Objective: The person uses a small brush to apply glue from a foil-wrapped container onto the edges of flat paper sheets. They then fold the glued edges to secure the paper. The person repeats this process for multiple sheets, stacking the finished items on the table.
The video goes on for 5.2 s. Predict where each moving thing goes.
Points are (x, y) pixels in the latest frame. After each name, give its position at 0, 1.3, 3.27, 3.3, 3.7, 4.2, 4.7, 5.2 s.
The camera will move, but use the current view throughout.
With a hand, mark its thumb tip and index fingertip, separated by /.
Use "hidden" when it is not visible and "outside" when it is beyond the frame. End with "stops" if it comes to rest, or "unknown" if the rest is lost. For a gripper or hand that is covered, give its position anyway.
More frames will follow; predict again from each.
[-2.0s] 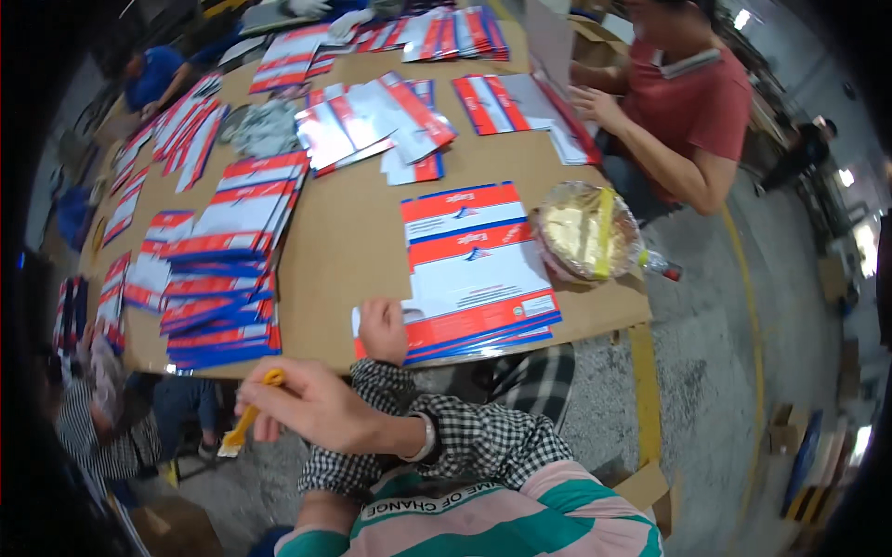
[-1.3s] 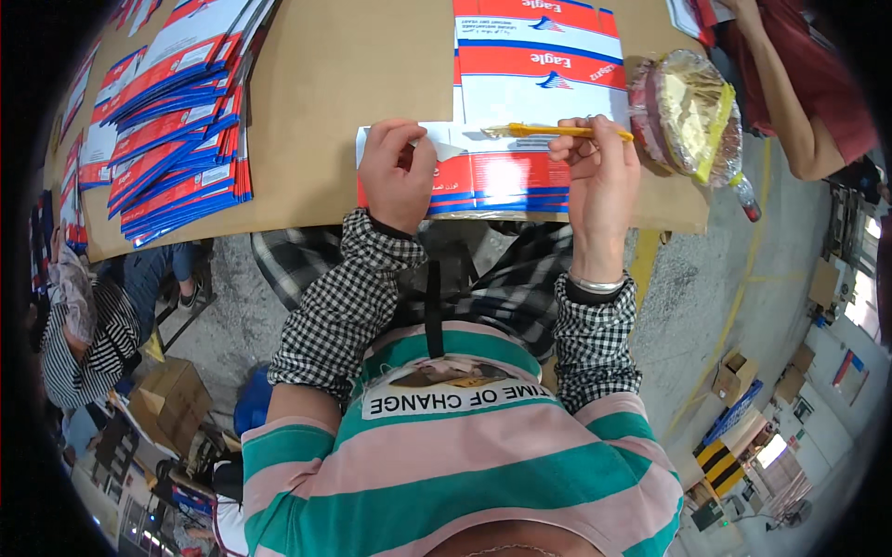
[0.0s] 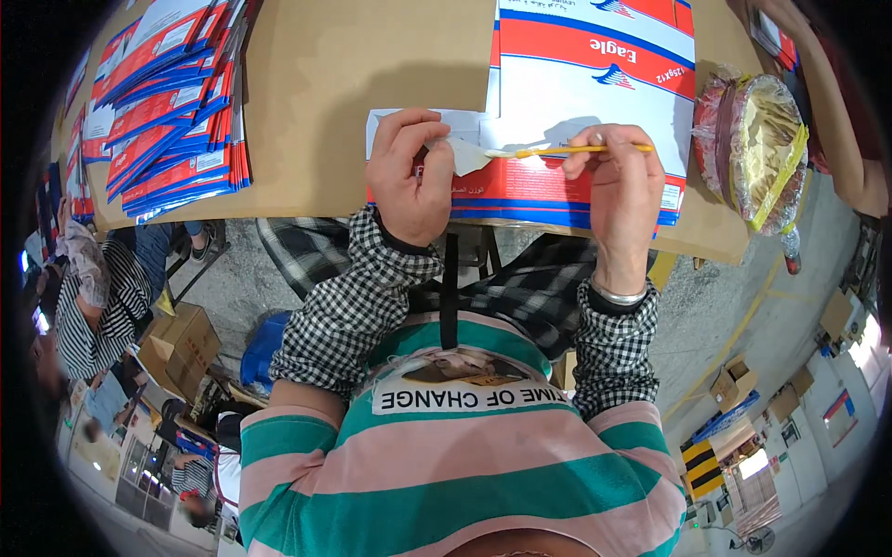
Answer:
small yellow glue brush: (571, 150) (558, 163) (576, 150) (579, 148) (573, 135) (567, 129) (566, 145) (652, 204)
right hand: (616, 135)/(599, 132) (593, 159)/(580, 157) (620, 127)/(601, 130) (622, 129)/(604, 132) (622, 115)/(600, 117) (609, 107)/(591, 111) (608, 122)/(589, 127) (696, 202)/(683, 202)

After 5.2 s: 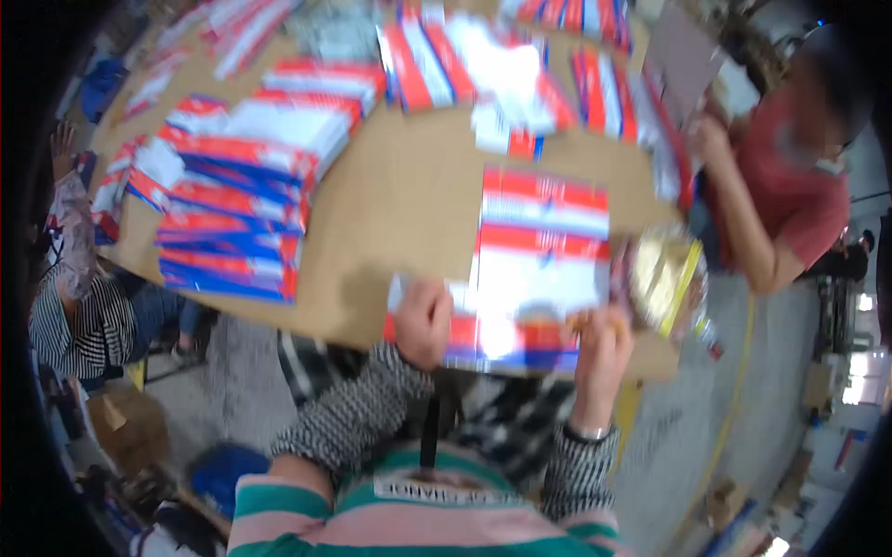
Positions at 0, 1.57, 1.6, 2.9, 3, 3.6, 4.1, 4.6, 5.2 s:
small yellow glue brush: (571, 323) (627, 423) (627, 422) (639, 413) (641, 413) (648, 422) (666, 424) (662, 402) (638, 370)
red, white and blue Eagle carton sheet: (537, 274) (527, 269) (523, 262) (503, 255) (504, 254) (478, 246) (390, 200) (285, 91) (289, 111)
left hand: (443, 298)/(445, 293) (392, 317)/(371, 303) (396, 316)/(373, 301) (381, 280)/(387, 273) (389, 283)/(397, 274) (376, 286)/(377, 262) (258, 279)/(255, 257) (189, 163)/(189, 159) (211, 145)/(185, 146)
right hand: (599, 314)/(591, 318) (651, 420)/(643, 418) (653, 422)/(645, 420) (677, 421)/(668, 419) (678, 423)/(671, 421) (689, 437)/(682, 433) (707, 449)/(696, 443) (711, 428)/(695, 422) (698, 392)/(681, 383)

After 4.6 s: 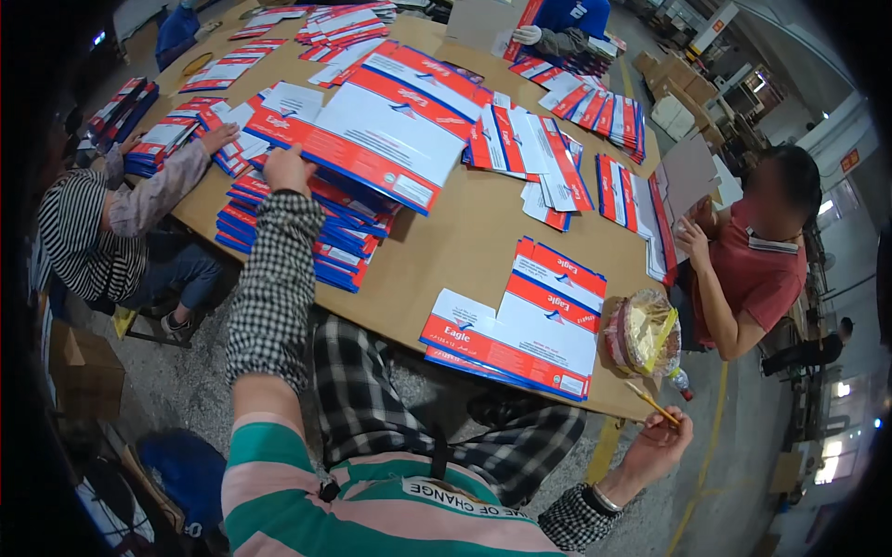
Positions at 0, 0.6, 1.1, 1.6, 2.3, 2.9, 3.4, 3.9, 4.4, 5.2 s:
small yellow glue brush: (652, 404) (635, 374) (642, 414) (643, 420) (637, 416) (642, 416) (697, 373) (644, 315) (650, 317) (671, 330)
red, white and blue Eagle carton sheet: (390, 125) (389, 144) stops
left hand: (300, 143)/(297, 140) (328, 138)/(302, 127) (456, 345)/(458, 297) (456, 349)/(454, 300) (464, 345)/(462, 300) (459, 332)/(460, 296) stops
right hand: (693, 420)/(680, 416) (680, 387)/(667, 382) (670, 424)/(665, 419) (671, 432)/(664, 427) (666, 427)/(660, 421) (669, 429)/(663, 425) (721, 377)/(711, 374) (649, 304)/(649, 308) (661, 306)/(657, 311) (689, 324)/(679, 326)

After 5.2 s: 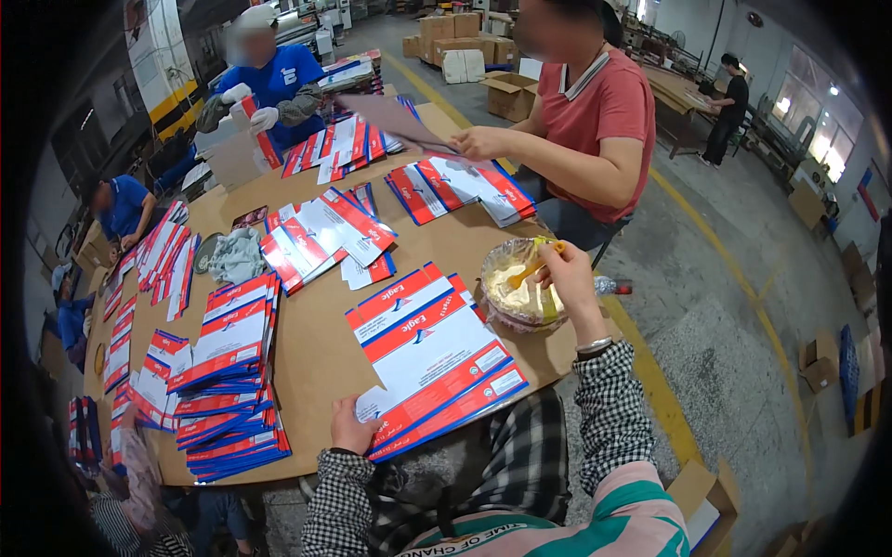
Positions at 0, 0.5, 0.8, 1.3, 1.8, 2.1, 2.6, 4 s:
small yellow glue brush: (532, 267) (553, 278) (560, 278) (570, 288) (558, 311) (528, 336) (530, 346) (498, 369)
right hand: (543, 245)/(539, 255) (585, 267)/(578, 269) (591, 271)/(584, 273) (601, 285)/(592, 285) (590, 300)/(579, 298) (562, 319)/(550, 318) (565, 325)/(552, 325) (534, 337)/(521, 339)

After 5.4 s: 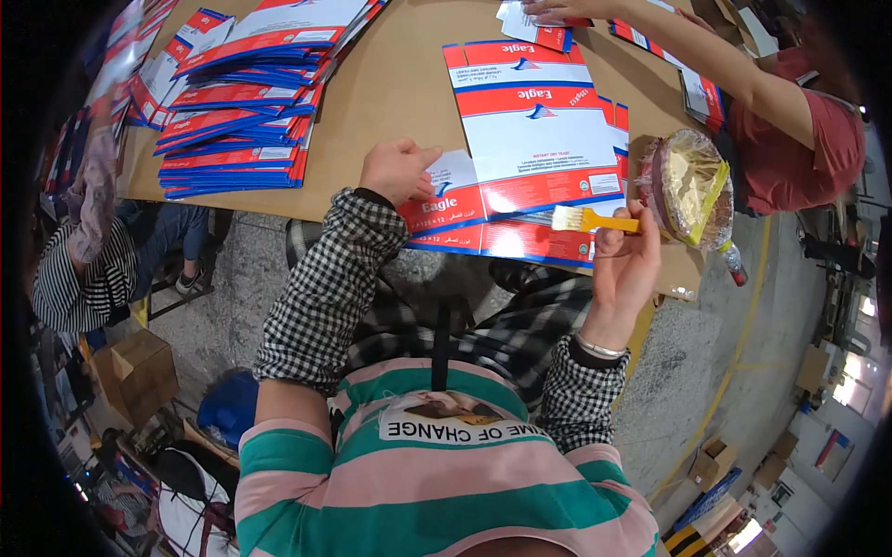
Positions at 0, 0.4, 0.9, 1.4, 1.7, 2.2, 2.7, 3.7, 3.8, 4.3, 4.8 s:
small yellow glue brush: (596, 221) (583, 223) (572, 221) (551, 217) (548, 220) (548, 222) (547, 191) (514, 174) (513, 177) stops
red, white and blue Eagle carton sheet: (532, 139) (532, 137) (538, 166) (544, 161) (533, 154) (533, 162) stops
left hand: (438, 147)/(425, 161) (455, 157)/(440, 168) (430, 154)/(429, 162) (442, 158)/(441, 170) (427, 158)/(430, 164) (420, 160)/(421, 164) (421, 170)/(424, 173) (427, 175)/(429, 173) stops
right hand: (652, 216)/(635, 206) (641, 214)/(624, 206) (624, 208)/(608, 203) (602, 204)/(589, 202) (608, 206)/(590, 202) (601, 212)/(582, 206) (597, 187)/(581, 181) (568, 162)/(548, 160) (563, 160)/(545, 159) (554, 161)/(537, 159) (551, 165)/(535, 160)

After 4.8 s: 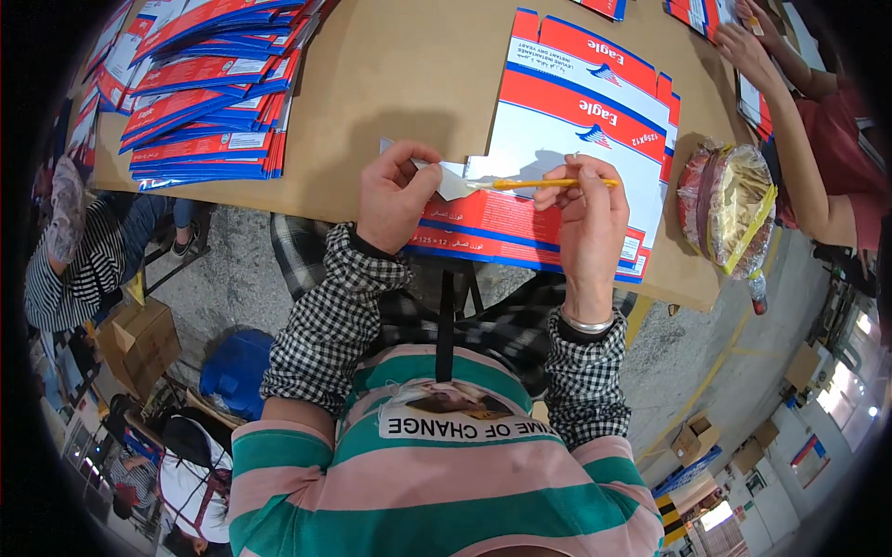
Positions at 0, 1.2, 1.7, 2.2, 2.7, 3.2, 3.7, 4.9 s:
small yellow glue brush: (541, 184) (549, 192) (540, 197) (533, 181) (580, 176) (585, 179) (554, 186) (555, 187)
red, white and blue Eagle carton sheet: (571, 157) (569, 155) (568, 157) (560, 150) (561, 161) (565, 156) (587, 168) (582, 166)
left hand: (436, 167)/(438, 160) (439, 164)/(441, 158) (438, 165)/(442, 160) (442, 168)/(445, 158) (454, 165)/(454, 164) (439, 168)/(442, 160) stops
right hand: (593, 168)/(572, 157) (583, 184)/(569, 168) (577, 188)/(565, 170) (583, 186)/(574, 174) (649, 184)/(634, 162) (649, 187)/(633, 173) (608, 174)/(586, 167) (608, 169)/(584, 160)

